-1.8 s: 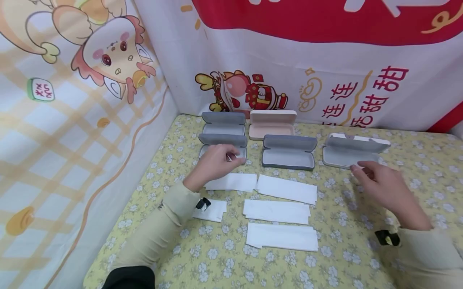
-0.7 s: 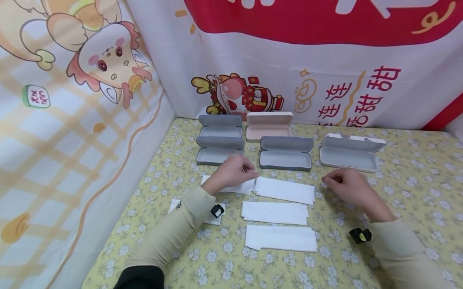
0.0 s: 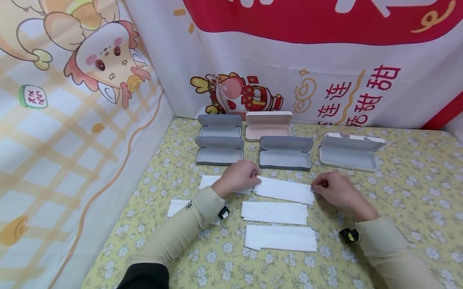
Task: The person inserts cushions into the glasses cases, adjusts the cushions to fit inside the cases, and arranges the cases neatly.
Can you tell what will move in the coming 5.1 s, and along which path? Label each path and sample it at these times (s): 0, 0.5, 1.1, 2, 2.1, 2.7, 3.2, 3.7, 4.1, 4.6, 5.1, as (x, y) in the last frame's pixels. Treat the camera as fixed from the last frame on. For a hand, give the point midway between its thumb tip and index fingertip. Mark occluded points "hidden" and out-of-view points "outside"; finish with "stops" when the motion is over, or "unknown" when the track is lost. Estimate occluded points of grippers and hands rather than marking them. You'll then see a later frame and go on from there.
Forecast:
folded white cloth cushion: (284, 190) (284, 190) (286, 188) (287, 181) (288, 180) (289, 168) (288, 159) (289, 155) (287, 156) stops
left hand: (256, 181) (254, 181) (262, 180) (262, 174) (262, 172) (262, 162) (260, 153) (261, 149) (261, 149) (260, 149) (260, 152)
right hand: (307, 187) (305, 189) (307, 185) (307, 179) (307, 178) (308, 165) (308, 155) (307, 150) (306, 151) (303, 152) (303, 154)

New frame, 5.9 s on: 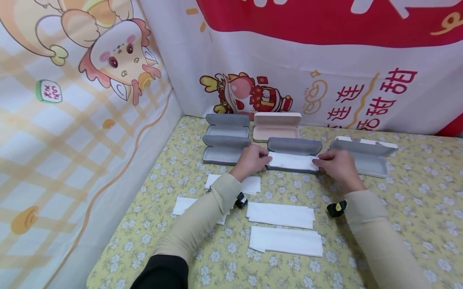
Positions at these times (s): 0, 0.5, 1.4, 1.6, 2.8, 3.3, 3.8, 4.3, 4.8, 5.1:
left hand: (267, 160) (261, 151) (268, 146) (267, 147) (265, 161) (261, 161) (261, 164) (266, 172) (266, 185) (266, 192)
right hand: (311, 160) (321, 152) (315, 149) (315, 150) (316, 164) (317, 165) (320, 169) (318, 178) (314, 189) (312, 196)

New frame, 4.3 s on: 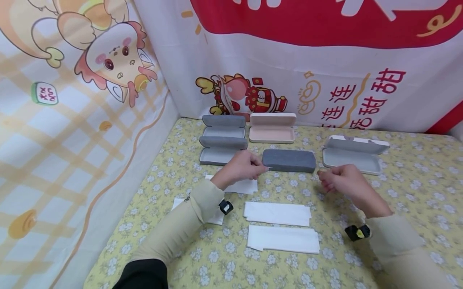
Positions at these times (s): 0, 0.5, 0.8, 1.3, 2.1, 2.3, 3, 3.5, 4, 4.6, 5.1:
folded white cloth cushion: (278, 214) (278, 214) (278, 214) (278, 214) (277, 213) (277, 213) (279, 212) (282, 206) (290, 195) (303, 186) (316, 179)
left hand: (262, 171) (262, 184) (263, 191) (257, 200) (248, 210) (248, 211) (249, 208) (254, 202) (259, 192) (275, 180) (287, 175)
right hand: (313, 176) (310, 187) (308, 194) (303, 202) (299, 211) (298, 211) (297, 204) (301, 202) (311, 192) (325, 183) (337, 177)

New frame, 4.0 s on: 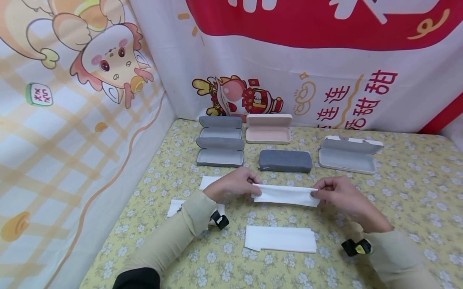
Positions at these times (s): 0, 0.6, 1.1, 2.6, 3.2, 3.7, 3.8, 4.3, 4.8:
folded white cloth cushion: (287, 195) (300, 186) (312, 179) (342, 163) (350, 159) (353, 156) (353, 156) (352, 157) (350, 160)
left hand: (255, 192) (272, 180) (283, 175) (311, 161) (320, 154) stops
right hand: (307, 192) (321, 183) (332, 177) (359, 161) (368, 156) (372, 152) (371, 153) (369, 154) (368, 158)

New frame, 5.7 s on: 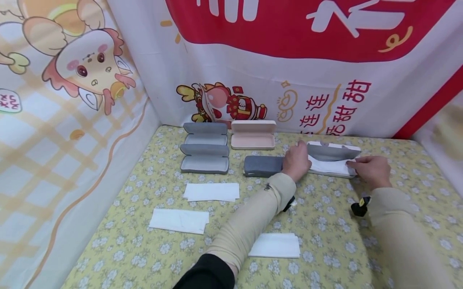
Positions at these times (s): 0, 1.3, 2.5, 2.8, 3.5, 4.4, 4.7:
white glasses case with gray spots: (332, 156) (331, 158) (330, 164) stops
left hand: (302, 154) (303, 152) (301, 150) (297, 152) (292, 153) (276, 176) (274, 181)
right hand: (346, 162) (354, 157) (352, 169) (351, 169) (348, 169) (347, 167) (335, 176)

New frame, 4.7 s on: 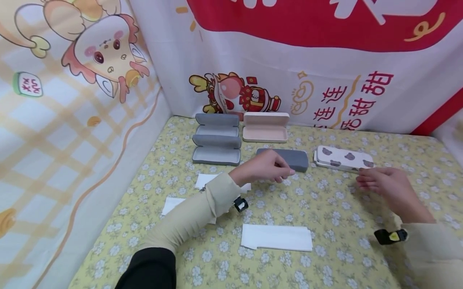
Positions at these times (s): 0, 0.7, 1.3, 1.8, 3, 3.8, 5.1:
folded white cloth cushion: (276, 238) (276, 238) (276, 238) (276, 238) (277, 238) (278, 226) (254, 178)
left hand: (289, 175) (277, 195) (265, 217) (251, 231) (251, 232) (249, 220) (226, 174)
right hand: (352, 171) (324, 193) (312, 207) (302, 223) (301, 235) (301, 224) (276, 176)

